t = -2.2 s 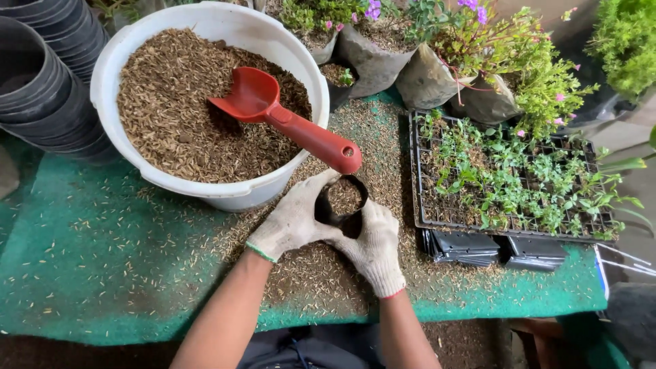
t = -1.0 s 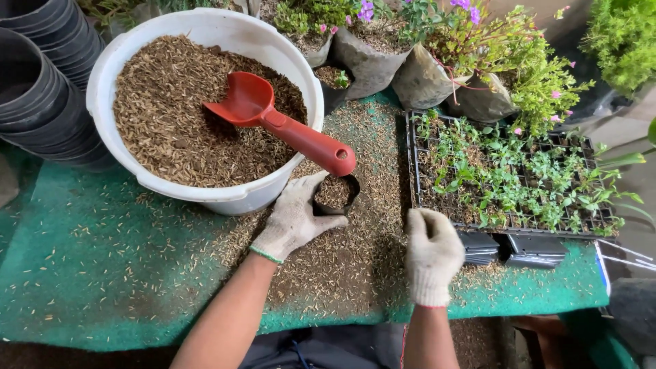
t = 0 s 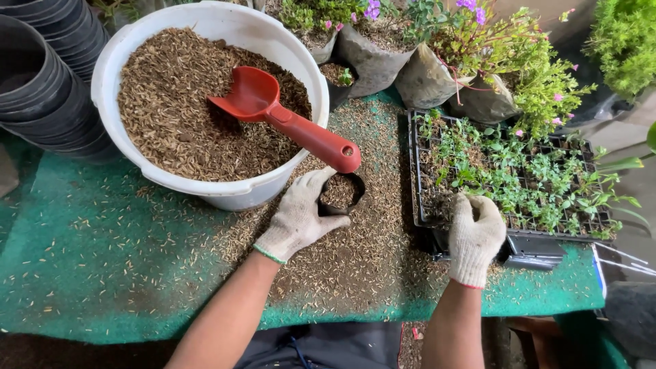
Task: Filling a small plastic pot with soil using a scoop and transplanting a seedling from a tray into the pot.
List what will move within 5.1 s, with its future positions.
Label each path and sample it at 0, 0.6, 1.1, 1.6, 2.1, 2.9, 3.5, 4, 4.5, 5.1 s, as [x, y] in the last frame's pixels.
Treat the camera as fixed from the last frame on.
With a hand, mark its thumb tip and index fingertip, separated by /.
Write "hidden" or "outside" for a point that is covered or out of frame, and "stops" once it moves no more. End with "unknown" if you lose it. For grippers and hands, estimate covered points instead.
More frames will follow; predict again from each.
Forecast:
red plastic scoop: [280, 116] [280, 116] [280, 116] [280, 116] [280, 116] [280, 116] [280, 116] [280, 116] [288, 95] [305, 112]
small green seedling: [457, 192] [427, 195] [384, 184] [348, 178] [339, 182] [342, 197] [344, 209] stops
left hand: [350, 223]/[334, 169] [346, 222]/[347, 186] [345, 216]/[340, 193] [350, 214]/[337, 184] [349, 217]/[342, 190] [350, 212]/[341, 185] [359, 222]/[339, 166] [348, 233]/[342, 171] stops
right hand: [460, 196]/[464, 196] [424, 192]/[429, 194] [384, 183]/[391, 183] [354, 182]/[360, 183] [348, 185]/[349, 185] [367, 186]/[339, 185] [373, 189]/[351, 182] [352, 185]/[387, 94] [314, 118]/[332, 91] [338, 119]/[343, 123]

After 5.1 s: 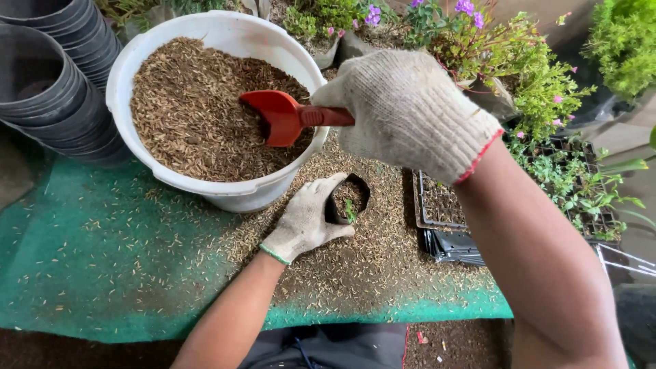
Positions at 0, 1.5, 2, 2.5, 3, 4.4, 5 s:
red plastic scoop: [305, 116] [413, 147] [439, 224] [429, 220] [430, 223] [449, 221] [436, 211]
small green seedling: [350, 209] [353, 194] [356, 197] [351, 196] [351, 197] [347, 196] [345, 200]
left hand: [354, 232]/[344, 174] [342, 202]/[342, 178] [345, 203]/[339, 175] stops
right hand: [337, 122]/[342, 125] [431, 182]/[427, 144] [460, 253]/[458, 224] [453, 250]/[442, 222] [453, 251]/[441, 223] [482, 248]/[462, 220] [472, 233]/[452, 205]

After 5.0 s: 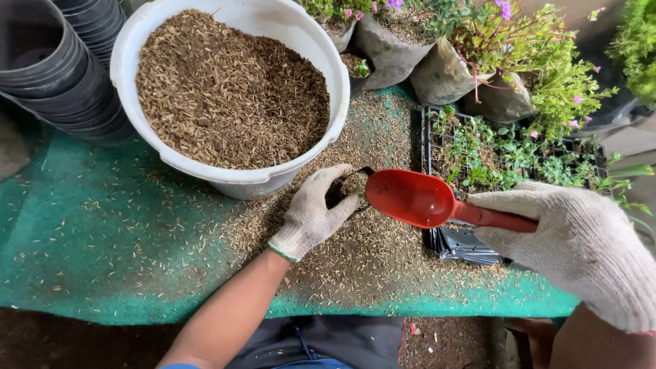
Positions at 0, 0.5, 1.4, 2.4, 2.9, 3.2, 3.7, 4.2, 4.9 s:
small black plastic pot: [347, 190] [346, 191] [353, 193] [356, 202] stops
red plastic scoop: [449, 207] [424, 200] [451, 212] [440, 228] [431, 224] [438, 210] [435, 204] [436, 205] [445, 221]
left hand: [356, 197]/[350, 166] [359, 198]/[352, 167] [354, 228]/[355, 163] [360, 231]/[366, 182] [359, 235]/[360, 172] [359, 225]/[359, 163] [362, 220]/[355, 156] [357, 227]/[351, 154] [351, 226]/[357, 179]
right hand: [487, 232]/[467, 201] [444, 225]/[439, 196] [470, 240]/[468, 215] [472, 254]/[458, 226] [458, 256]/[451, 223] [469, 240]/[459, 208] [461, 231]/[456, 203] [459, 232]/[457, 204] [464, 255]/[466, 224]

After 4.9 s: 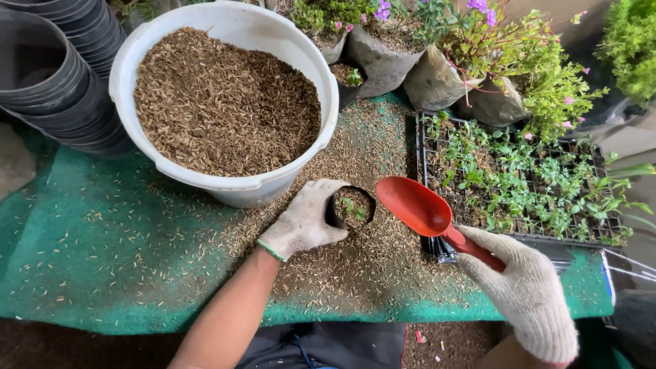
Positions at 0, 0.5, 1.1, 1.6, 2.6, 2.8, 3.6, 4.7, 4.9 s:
small black plastic pot: [351, 207] [350, 206] [349, 206] [348, 206] [349, 207] [348, 207] [346, 209] [377, 136] [381, 115]
red plastic scoop: [443, 225] [455, 255] [420, 244] [430, 235] [364, 114] [320, 106] [314, 128] stops
small green seedling: [354, 209] [354, 209] [354, 209] [354, 209] [354, 209] [354, 209] [354, 208] [385, 115] [396, 108]
left hand: [348, 233]/[352, 186] [343, 233]/[349, 176] [352, 242]/[348, 179] [353, 244]/[348, 180] [344, 239]/[349, 180] [344, 239]/[348, 178] [331, 231]/[342, 179] [342, 208]/[342, 161] [340, 208]/[342, 163]
right hand: [459, 258]/[461, 228] [480, 291]/[474, 260] [449, 282]/[442, 246] [452, 270]/[445, 234] [396, 147]/[436, 103] [341, 103]/[375, 69] [415, 191]/[443, 149] [351, 158]/[384, 142] [352, 135]/[387, 119]

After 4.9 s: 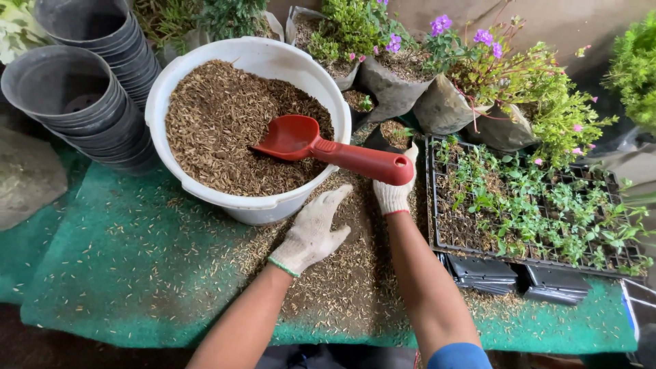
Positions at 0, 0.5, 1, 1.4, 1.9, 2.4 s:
small black plastic pot: [391, 138] [386, 119] stops
small green seedling: [405, 133] [399, 109] stops
right hand: [362, 157]/[396, 142] [367, 135]/[408, 122] [378, 137]/[400, 131] [378, 136]/[396, 127] stops

